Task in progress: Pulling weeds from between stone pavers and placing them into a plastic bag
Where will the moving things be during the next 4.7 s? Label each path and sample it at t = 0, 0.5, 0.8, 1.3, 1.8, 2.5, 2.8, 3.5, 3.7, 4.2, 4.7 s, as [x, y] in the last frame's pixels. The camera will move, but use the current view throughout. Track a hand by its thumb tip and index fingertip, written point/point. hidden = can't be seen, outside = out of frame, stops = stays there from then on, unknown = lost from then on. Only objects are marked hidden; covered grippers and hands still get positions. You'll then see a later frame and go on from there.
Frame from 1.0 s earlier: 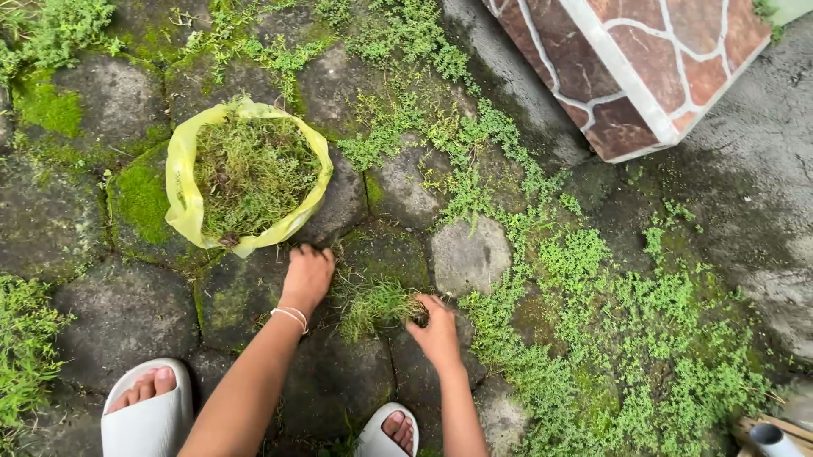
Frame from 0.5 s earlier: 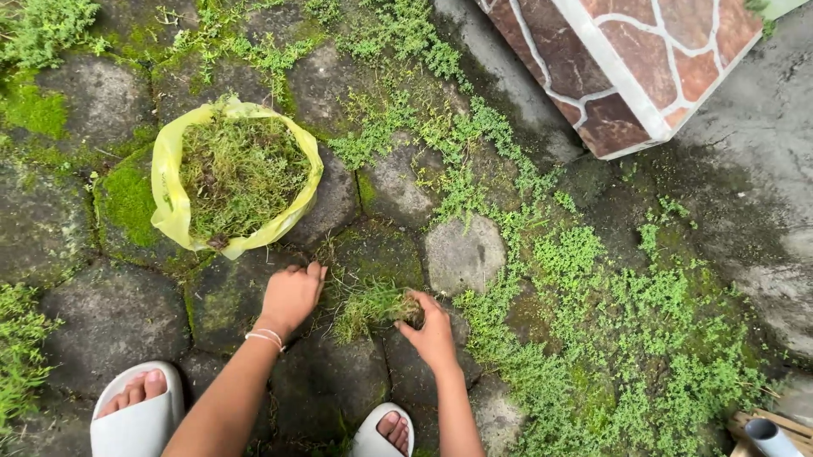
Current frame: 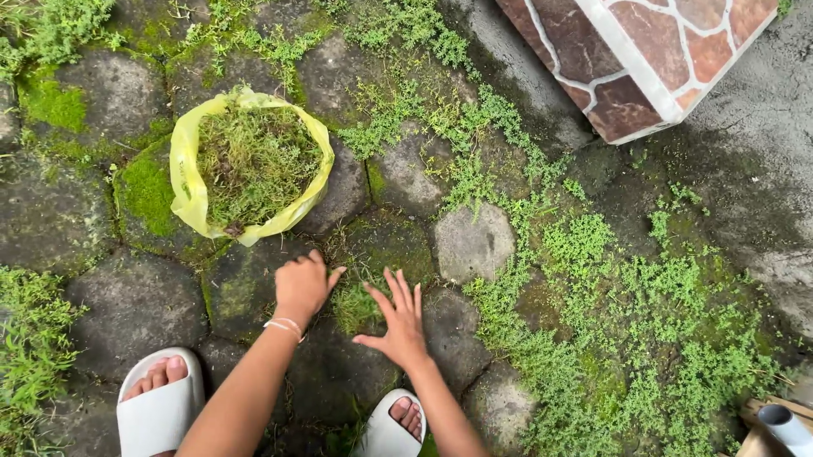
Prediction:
yellow plastic bag of weeds: [250, 166] [250, 166] [250, 166] [250, 166] [250, 166] [250, 166] [250, 166] [235, 160] [221, 150] [206, 140] [201, 141]
clump of green weeds: [354, 305] [349, 304] [351, 300] [371, 285] [394, 281] [359, 172] [337, 86] hidden hidden hidden hidden
left hand: [339, 271]/[311, 268] [327, 276]/[328, 268] [326, 272]/[325, 271] [352, 233]/[329, 242] [349, 244]/[350, 240] [331, 83]/[320, 171] [221, 114]/[177, 126] [156, 118]/[169, 120] [125, 115]/[148, 111] [94, 118]/[102, 81] [87, 118]/[90, 82]
right hand: [355, 339]/[365, 282] [351, 329]/[355, 301] [352, 326]/[353, 299] [380, 306]/[385, 287] [394, 300]/[403, 281] [344, 160]/[350, 147] [318, 97]/[342, 58] [175, 166]/[176, 154] [172, 147]/[187, 145] [207, 147]/[207, 120] [209, 134]/[199, 112]

